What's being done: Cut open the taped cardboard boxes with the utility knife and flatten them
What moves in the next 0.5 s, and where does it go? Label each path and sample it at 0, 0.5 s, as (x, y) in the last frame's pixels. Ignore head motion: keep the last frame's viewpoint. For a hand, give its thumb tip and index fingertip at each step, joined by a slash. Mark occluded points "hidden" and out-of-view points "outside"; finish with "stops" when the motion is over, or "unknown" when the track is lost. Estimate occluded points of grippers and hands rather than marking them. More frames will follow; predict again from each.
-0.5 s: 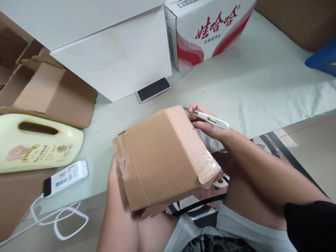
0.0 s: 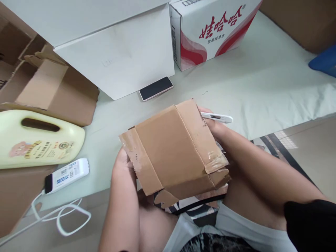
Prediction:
small brown cardboard box: (172, 153) (162, 134)
white utility knife: (216, 118) (233, 107)
right hand: (188, 117)/(192, 118) (204, 102)/(205, 106)

